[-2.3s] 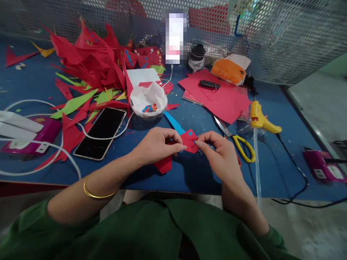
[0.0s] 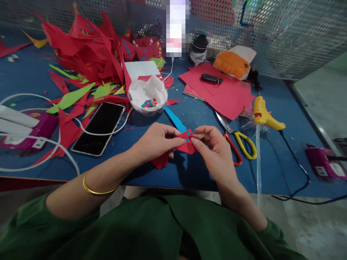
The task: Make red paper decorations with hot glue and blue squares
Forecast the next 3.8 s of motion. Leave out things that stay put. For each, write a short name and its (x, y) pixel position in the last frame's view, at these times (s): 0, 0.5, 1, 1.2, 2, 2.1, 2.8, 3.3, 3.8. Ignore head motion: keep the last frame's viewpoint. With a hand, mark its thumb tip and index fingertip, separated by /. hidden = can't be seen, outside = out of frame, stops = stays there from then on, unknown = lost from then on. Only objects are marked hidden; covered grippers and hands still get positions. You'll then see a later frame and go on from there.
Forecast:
red paper decoration with blue squares: (176, 148) (177, 148) (177, 148) (177, 148) (172, 141) (172, 140) (171, 137) (168, 136) (166, 131)
yellow hot glue gun: (264, 116) (264, 116) (264, 116) (264, 116) (264, 116) (264, 116) (262, 111) (291, 96) (227, 141)
left hand: (186, 141)/(183, 146) (185, 141)/(184, 147) (185, 140)/(183, 147) (185, 141)/(184, 148) (181, 130)/(180, 137) (181, 129)/(180, 136) (184, 134)/(179, 131) (181, 129)/(177, 126) (178, 124)/(173, 123)
right hand: (192, 138)/(196, 132) (191, 140)/(194, 133) (191, 139)/(193, 132) (190, 139)/(192, 132) (289, 133)/(295, 116) (284, 130)/(287, 114) (264, 119)/(265, 112) (273, 99)/(268, 102) (209, 146)/(210, 146)

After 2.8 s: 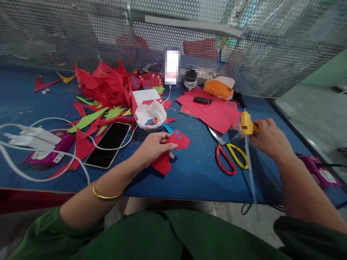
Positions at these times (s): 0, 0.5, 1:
red paper decoration with blue squares: (170, 149) (168, 148) (166, 144)
yellow hot glue gun: (248, 125) (262, 113) (217, 150)
left hand: (181, 146)/(177, 144) (178, 142)/(175, 140) (176, 138)/(172, 137)
right hand: (252, 132)/(251, 126) (250, 116)/(247, 118) (202, 155)/(204, 156)

